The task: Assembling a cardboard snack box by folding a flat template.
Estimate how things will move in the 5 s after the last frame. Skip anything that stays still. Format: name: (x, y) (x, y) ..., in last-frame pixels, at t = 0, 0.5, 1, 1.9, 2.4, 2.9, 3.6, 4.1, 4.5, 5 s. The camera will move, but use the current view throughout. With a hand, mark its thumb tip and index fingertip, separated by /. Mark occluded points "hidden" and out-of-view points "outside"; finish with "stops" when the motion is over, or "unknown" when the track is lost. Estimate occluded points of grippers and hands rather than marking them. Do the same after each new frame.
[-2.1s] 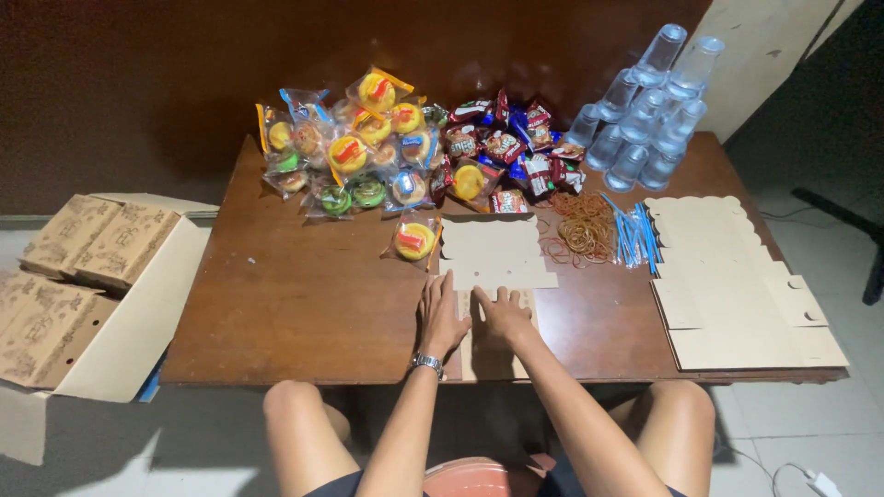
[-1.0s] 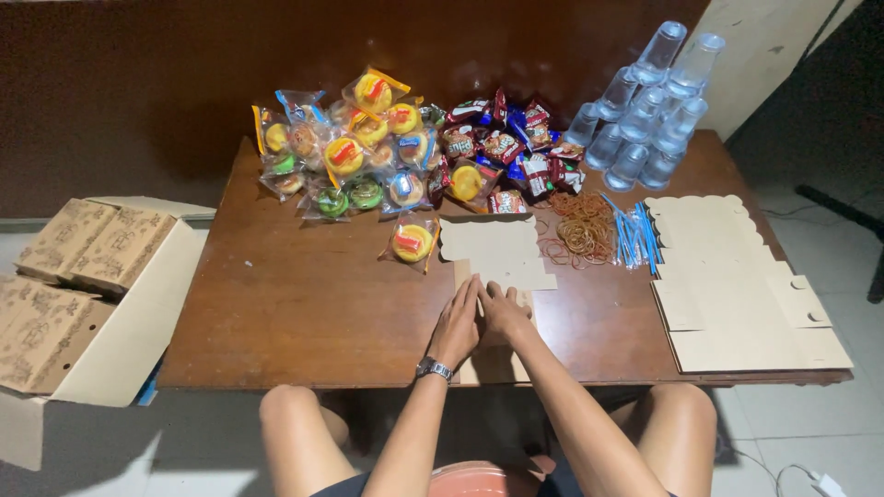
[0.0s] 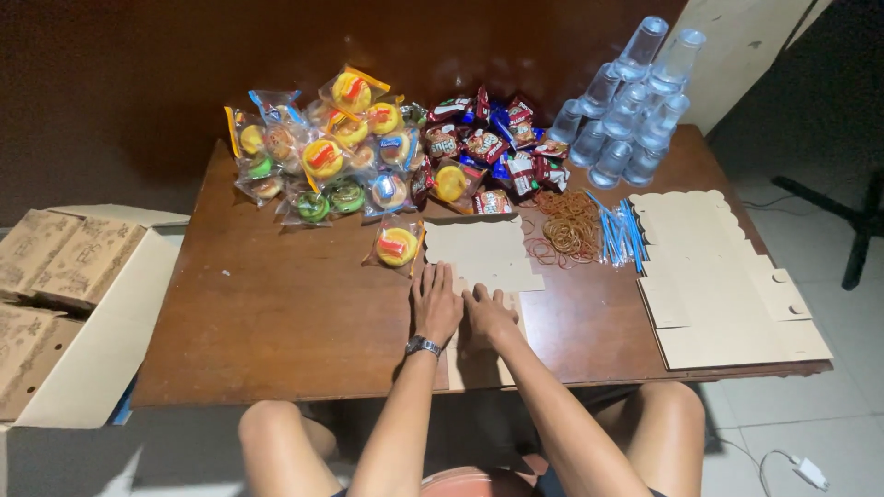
left hand: (455, 295)/(447, 267) (454, 321)/(450, 293) (458, 331)/(450, 297) (463, 312)/(468, 286) (486, 329)/(482, 296) (491, 330)/(486, 296) (494, 331)/(489, 298) (492, 335)/(488, 285) (499, 336)/(500, 291) (501, 335)/(500, 291)
right hand: (479, 349)/(461, 298) (476, 353)/(461, 299) (472, 328)/(456, 301) (469, 348)/(460, 299) (483, 336)/(483, 306) (530, 288)/(545, 276) (521, 287)/(514, 279) (515, 291)/(510, 285) (512, 291)/(511, 272) (506, 288)/(509, 263)

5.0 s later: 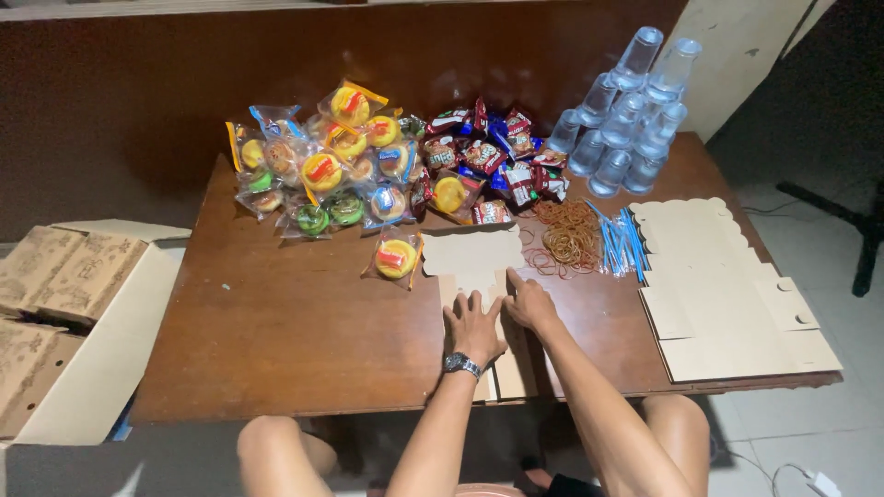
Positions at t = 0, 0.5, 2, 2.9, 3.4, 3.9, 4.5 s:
flat cardboard snack box template: (481, 311) (480, 311) (483, 311) (479, 318) (481, 376) stops
left hand: (501, 343)/(500, 299) (501, 342)/(498, 301) (482, 323)/(482, 299) (452, 357)/(444, 344) (452, 425)/(444, 405) (433, 341)/(420, 329) (444, 339)/(434, 311)
right hand: (507, 296)/(510, 270) (514, 309)/(512, 291) (517, 331)/(523, 316) (520, 336)/(518, 338) (523, 403)/(528, 381) (520, 326)/(526, 318) (511, 327)/(525, 304)

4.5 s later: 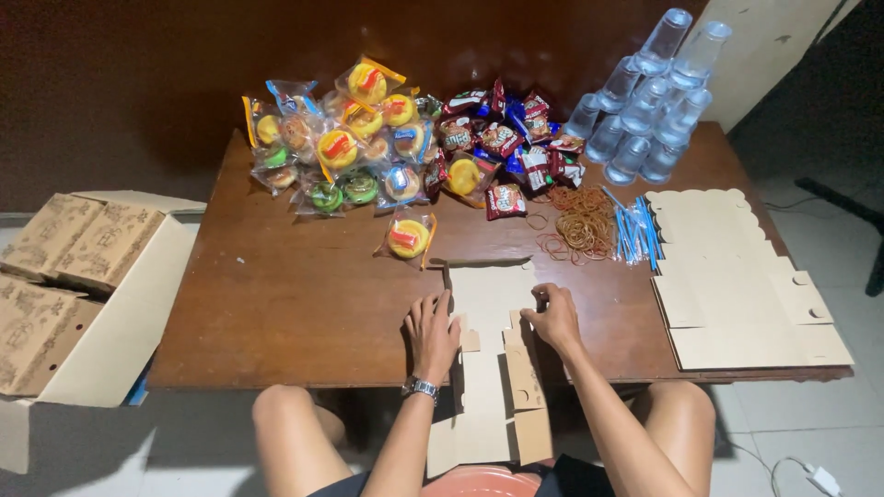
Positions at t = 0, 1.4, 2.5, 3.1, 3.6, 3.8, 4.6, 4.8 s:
left hand: (456, 321)/(447, 294) (462, 321)/(455, 289) (457, 318)/(454, 288) (444, 338)/(452, 328) (445, 317)/(449, 303) (452, 314)/(451, 286) (447, 314)/(462, 286) (449, 314)/(481, 277)
right hand: (523, 312)/(538, 291) (462, 305)/(459, 265) (459, 286)/(453, 270) (457, 285)/(453, 269) (458, 285)/(452, 267) (459, 286)/(453, 269) (533, 293)/(545, 285) (540, 291)/(530, 282)

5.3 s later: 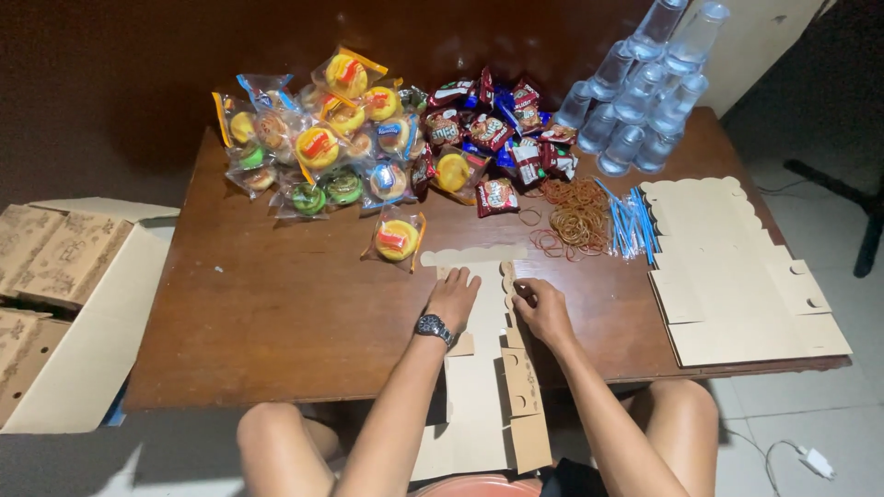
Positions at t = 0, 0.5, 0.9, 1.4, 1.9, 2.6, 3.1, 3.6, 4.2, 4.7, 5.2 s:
left hand: (451, 314)/(476, 285) (496, 306)/(502, 281) (501, 304)/(499, 282) (499, 306)/(500, 281) (498, 305)/(501, 281) (499, 303)/(501, 279) (500, 298)/(502, 281) (507, 297)/(502, 283) stops
right hand: (515, 297)/(515, 280) (505, 295)/(510, 263) (522, 297)/(510, 282) (530, 322)/(515, 305) (526, 302)/(513, 284) (524, 288)/(513, 272) (532, 326)/(523, 315) (520, 290)/(524, 273) (524, 256)/(521, 252) (523, 252)/(523, 246) (512, 258)/(506, 249)

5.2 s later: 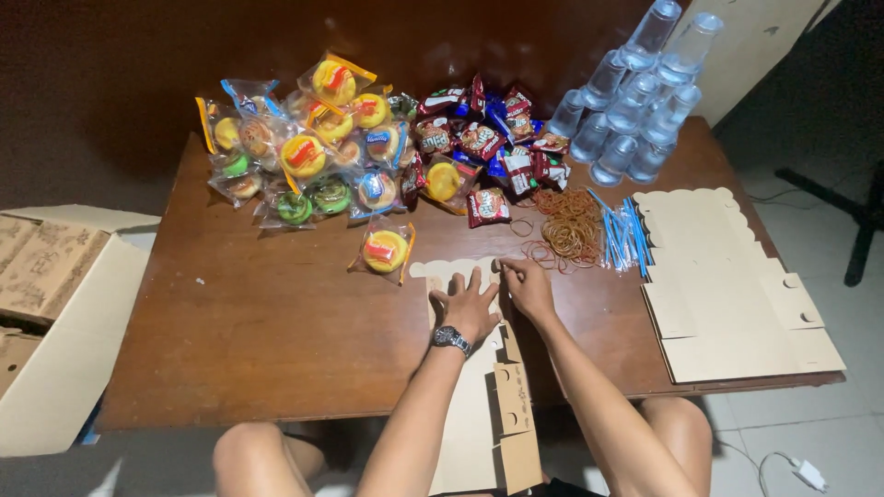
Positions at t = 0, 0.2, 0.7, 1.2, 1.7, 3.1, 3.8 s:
left hand: (498, 315)/(494, 290) (499, 314)/(495, 291) (497, 309)/(495, 286) (490, 301)/(492, 273) (488, 302)/(492, 273) (489, 302)/(489, 278) (421, 288)/(427, 284)
right hand: (505, 268)/(498, 259) (503, 272)/(497, 263) (502, 276)/(499, 263) (504, 284)/(499, 268) (503, 278)/(499, 268) (492, 302)/(493, 279) (493, 297)/(493, 280)

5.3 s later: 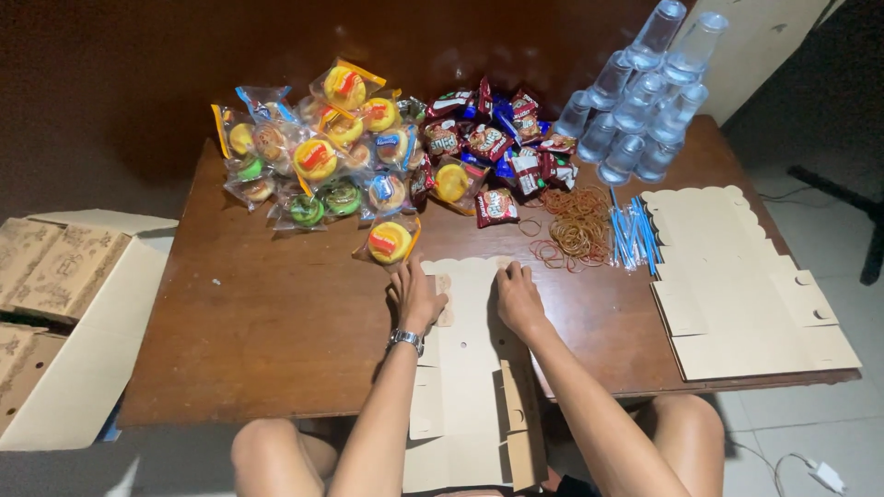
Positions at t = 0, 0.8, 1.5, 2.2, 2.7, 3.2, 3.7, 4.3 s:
left hand: (443, 299)/(421, 257) (448, 300)/(439, 272) (447, 298)/(437, 265) (448, 298)/(437, 266) (449, 290)/(446, 281) (440, 273)/(439, 270) (441, 275)/(441, 273) (442, 276)/(443, 260)
right hand: (505, 297)/(503, 281) (506, 298)/(503, 282) (506, 294)/(499, 278) (506, 295)/(498, 277) (514, 276)/(504, 258) (510, 276)/(511, 255) (509, 278)/(506, 267) (509, 279)/(506, 269)

